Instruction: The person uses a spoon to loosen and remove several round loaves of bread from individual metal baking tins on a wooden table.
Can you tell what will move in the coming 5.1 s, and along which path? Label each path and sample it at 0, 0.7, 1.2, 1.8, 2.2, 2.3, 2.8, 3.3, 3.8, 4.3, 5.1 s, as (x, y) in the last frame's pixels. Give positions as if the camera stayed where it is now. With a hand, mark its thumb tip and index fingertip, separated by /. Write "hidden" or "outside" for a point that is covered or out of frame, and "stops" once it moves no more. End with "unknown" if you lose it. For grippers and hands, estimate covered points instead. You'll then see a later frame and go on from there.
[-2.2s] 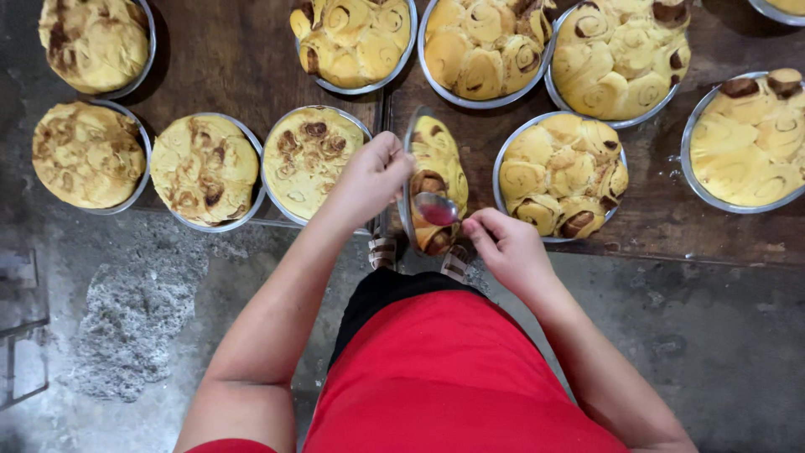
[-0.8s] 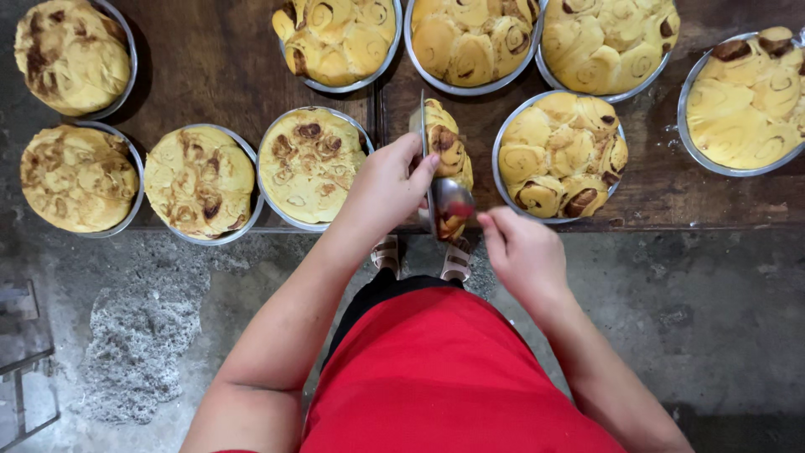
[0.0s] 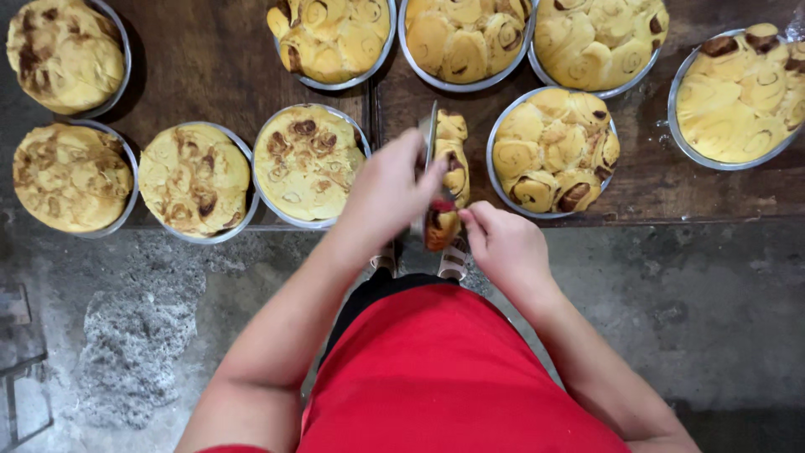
metal spoon: (445, 205) (456, 202) (449, 190) (443, 184) (434, 208) (433, 201) (447, 168) (443, 179) (448, 184) (457, 192) (444, 206)
round bread loaf: (450, 170) (445, 160) (451, 155) (438, 156) (427, 162) (433, 161) (447, 136) (437, 155) (440, 147) (448, 129) (454, 164)
round metal baking tin: (429, 164) (420, 167) (427, 144) (410, 145) (398, 170) (402, 169) (419, 136) (413, 163) (417, 161) (424, 131) (429, 169)
left hand: (439, 161)/(420, 160) (438, 147)/(419, 147) (437, 172)/(421, 171) (434, 169)/(413, 160) (402, 138)/(399, 147) (402, 143)/(398, 151) (435, 185)/(413, 181) (419, 151)/(410, 161) (421, 134)/(413, 139) (449, 168)/(415, 122) (423, 165)/(412, 153)
right hand: (464, 215)/(473, 220) (482, 220)/(490, 223) (468, 205)/(478, 211) (462, 199)/(473, 205) (460, 220)/(472, 225) (457, 213)/(471, 220) (466, 188)/(473, 192) (467, 195)/(475, 200) (471, 200)/(478, 205) (468, 202)/(475, 207) (462, 218)/(475, 226)

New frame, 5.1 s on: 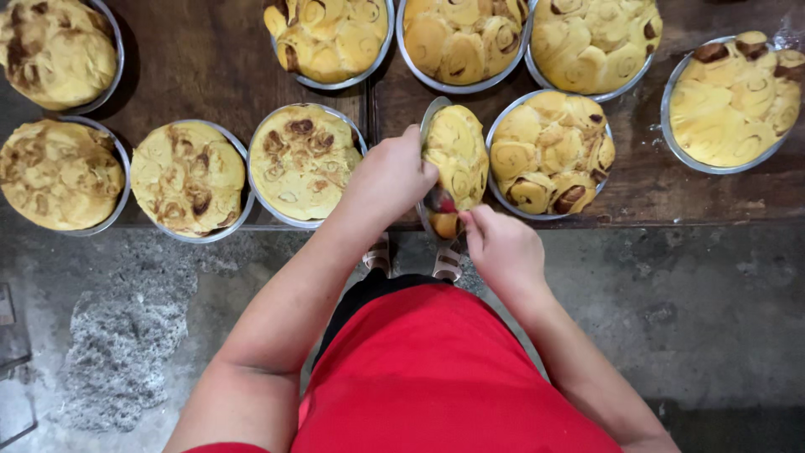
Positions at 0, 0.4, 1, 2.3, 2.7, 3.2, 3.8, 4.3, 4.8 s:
metal spoon: (444, 204) (449, 204) (456, 195) (466, 196) (468, 199) (475, 185) (480, 171) (406, 88) outside
round bread loaf: (455, 162) (460, 155) (461, 168) (473, 153) (464, 138) (462, 140) (465, 153) (511, 93) (305, 107)
round metal baking tin: (430, 166) (431, 159) (438, 155) (445, 149) (433, 134) (426, 140) (424, 154) (349, 160) (310, 132)
left hand: (425, 162)/(414, 150) (429, 156)/(414, 127) (445, 180)/(417, 135) (456, 165)/(436, 114) (449, 167)/(425, 125) (432, 171)/(417, 155) (427, 170)/(428, 158) (288, 189)/(302, 168) (237, 184)/(252, 168)
right hand: (462, 216)/(475, 225) (465, 217)/(477, 225) (468, 211)/(478, 221) (482, 209)/(492, 218) (487, 211)/(496, 221) (494, 202)/(507, 215) (466, 225)/(517, 138) (593, 85)/(542, 48) (300, 44)/(305, 33)

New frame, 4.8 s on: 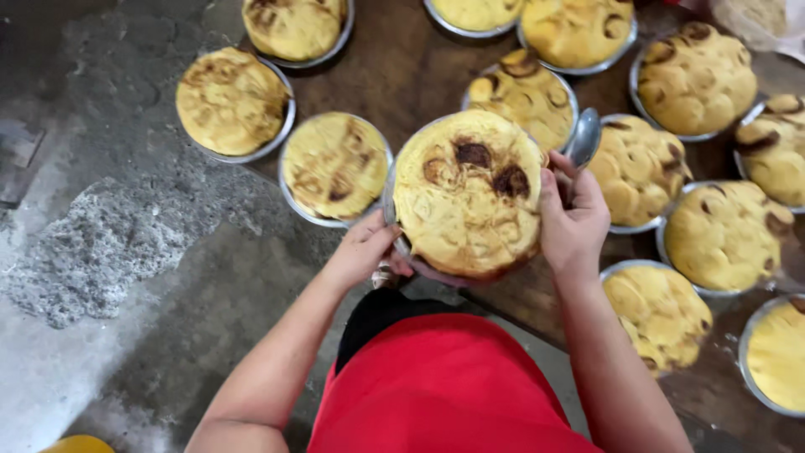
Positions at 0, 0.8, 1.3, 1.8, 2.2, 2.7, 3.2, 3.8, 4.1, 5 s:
metal spoon: (582, 142) (544, 196) (558, 269) (570, 333) (602, 365) (586, 352) (565, 345) (545, 355) (555, 357) (565, 353)
round bread loaf: (468, 193) (371, 72) (366, 77) stops
round metal baking tin: (453, 209) (364, 82) stops
round bread loaf: (477, 10) (477, 10) (477, 10) outside (410, 49) (529, 302) (533, 320) (533, 317) (537, 313) (534, 334)
round metal baking tin: (475, 18) (475, 18) (475, 18) (435, 2) (400, 67) (507, 292) (512, 310) (512, 306) (516, 303) (517, 325)
round bread loaf: (657, 317) (657, 317) (657, 317) (621, 342) (662, 368) (716, 417) stops
round metal baking tin: (653, 315) (653, 315) (653, 315) (615, 339) (656, 367) (711, 416) stops
left hand: (396, 228)/(409, 219) (326, 73)/(336, 77) (439, 39)/(445, 45) outside (347, 82)/(359, 60) (532, 300)/(524, 296) (541, 322)/(530, 318) (539, 317)/(530, 314) (547, 315)/(537, 310) (570, 330)/(553, 322)
right hand: (543, 179)/(545, 169) (520, 216)/(515, 217) (516, 304)/(516, 300) (545, 338)/(545, 326) (583, 382)/(583, 370) (597, 387)/(596, 371) (580, 376)/(588, 364) (565, 385)/(572, 371) (568, 387)/(576, 377) (576, 382)/(582, 373)

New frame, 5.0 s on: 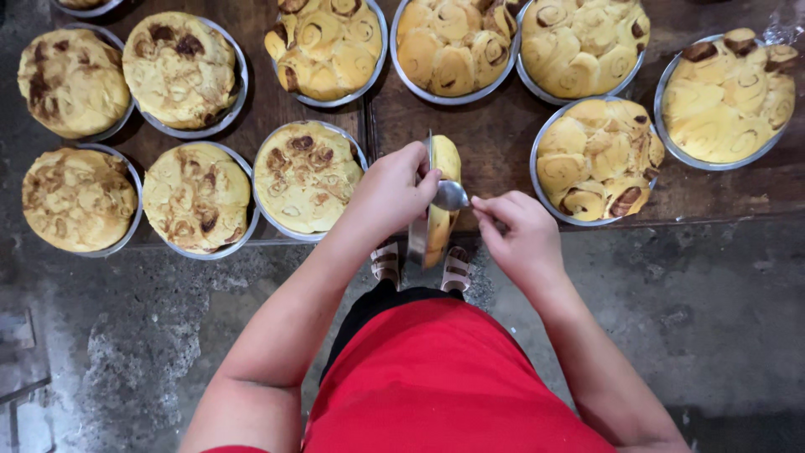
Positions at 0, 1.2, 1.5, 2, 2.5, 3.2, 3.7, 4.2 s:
metal spoon: (453, 196) (450, 201) (456, 182) (452, 190) (446, 208) (446, 213) (456, 192) (444, 202)
round bread loaf: (443, 199) (445, 178) (455, 164) (447, 179) (444, 177) (444, 178) (453, 169) (436, 179)
round metal baking tin: (423, 201) (422, 180) (433, 157) (425, 179) (421, 180) (420, 178) (431, 167) (410, 178)
left hand: (440, 172)/(425, 175) (439, 168)/(426, 174) (443, 188)/(428, 184) (440, 172)/(427, 172) (436, 157)/(424, 155) (436, 175)/(423, 165) (445, 200)/(422, 192) (416, 170)/(409, 176)
right hand: (477, 215)/(477, 203) (474, 219)/(474, 208) (478, 204)/(479, 194) (472, 209)/(473, 201) (471, 225)/(471, 217) (469, 228)/(466, 217) (472, 203)/(472, 194) (472, 223)/(469, 211)

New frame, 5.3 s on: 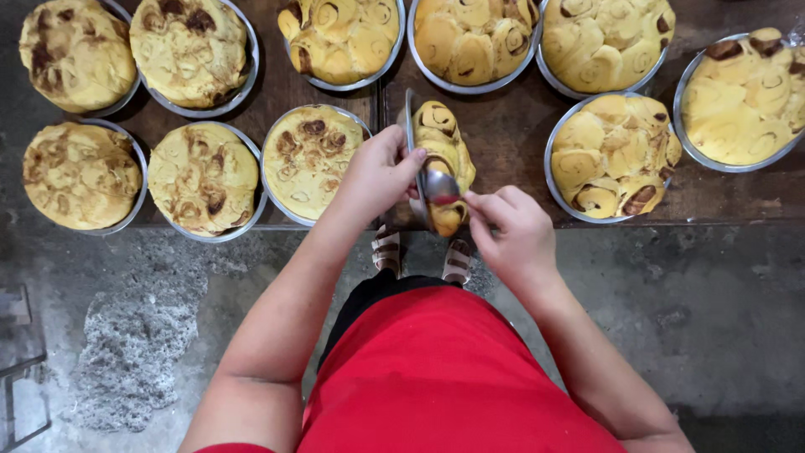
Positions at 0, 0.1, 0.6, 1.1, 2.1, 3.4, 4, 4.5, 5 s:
metal spoon: (443, 190) (442, 193) (429, 213) (440, 205) (445, 185) (639, 136) (464, 65) outside (477, 61)
round bread loaf: (444, 166) (447, 166) (442, 169) (442, 159) (448, 154) (551, 139) (366, 133) outside outside
round metal baking tin: (415, 164) (417, 164) (412, 166) (405, 157) (410, 153) (403, 202) (360, 127) outside outside
left hand: (427, 151)/(414, 156) (425, 151)/(409, 161) (417, 156)/(404, 165) (409, 148)/(397, 157) (424, 177)/(410, 181) (363, 228)/(366, 216) (316, 189)/(317, 180) outside outside
right hand: (473, 209)/(471, 197) (469, 211)/(468, 200) (450, 222)/(451, 217) (470, 224)/(462, 212) (475, 207)/(470, 197) (605, 170)/(573, 128) (409, 109)/(412, 69) (414, 14)/(414, 10) (430, 76)/(431, 79)

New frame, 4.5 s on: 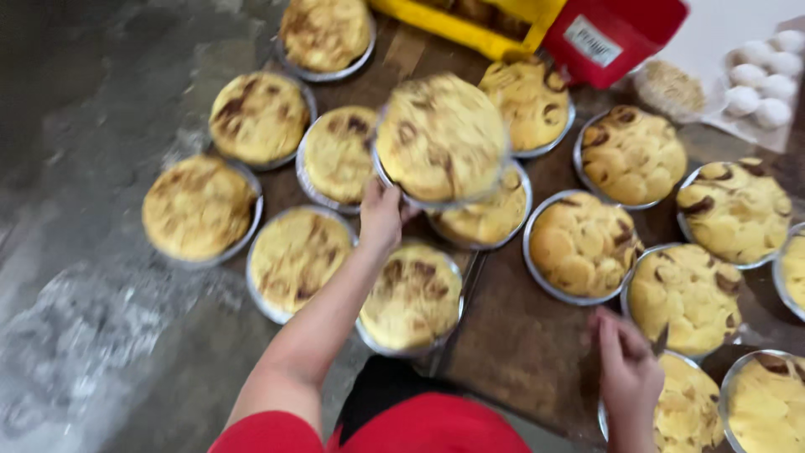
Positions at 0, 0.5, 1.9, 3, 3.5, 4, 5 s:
metal spoon: (658, 345) (627, 366) (564, 416) (536, 424) (525, 417) (545, 393) (534, 423)
round bread loaf: (441, 138) (395, 67) (395, 67) (395, 67) (395, 67) hidden hidden
round metal baking tin: (438, 150) (393, 75) (393, 75) (393, 75) (393, 75) hidden hidden
round bread loaf: (485, 214) (485, 214) (518, 367) (527, 373) (525, 369) (541, 353) (537, 371)
round metal baking tin: (488, 220) (488, 220) (491, 356) (502, 361) (498, 360) (516, 337) (513, 358)
left hand: (396, 184)/(397, 176) (425, 101)/(422, 100) (505, 344)/(492, 348) (531, 381)/(512, 376) (525, 375)/(509, 367) (533, 398)/(514, 385) (536, 393)/(520, 380)
right hand: (606, 329)/(601, 320) (577, 350)/(570, 344) (585, 443)/(584, 438) (555, 451)/(560, 449) (542, 443)/(547, 445) (561, 423)/(566, 420) (548, 446)/(554, 445)

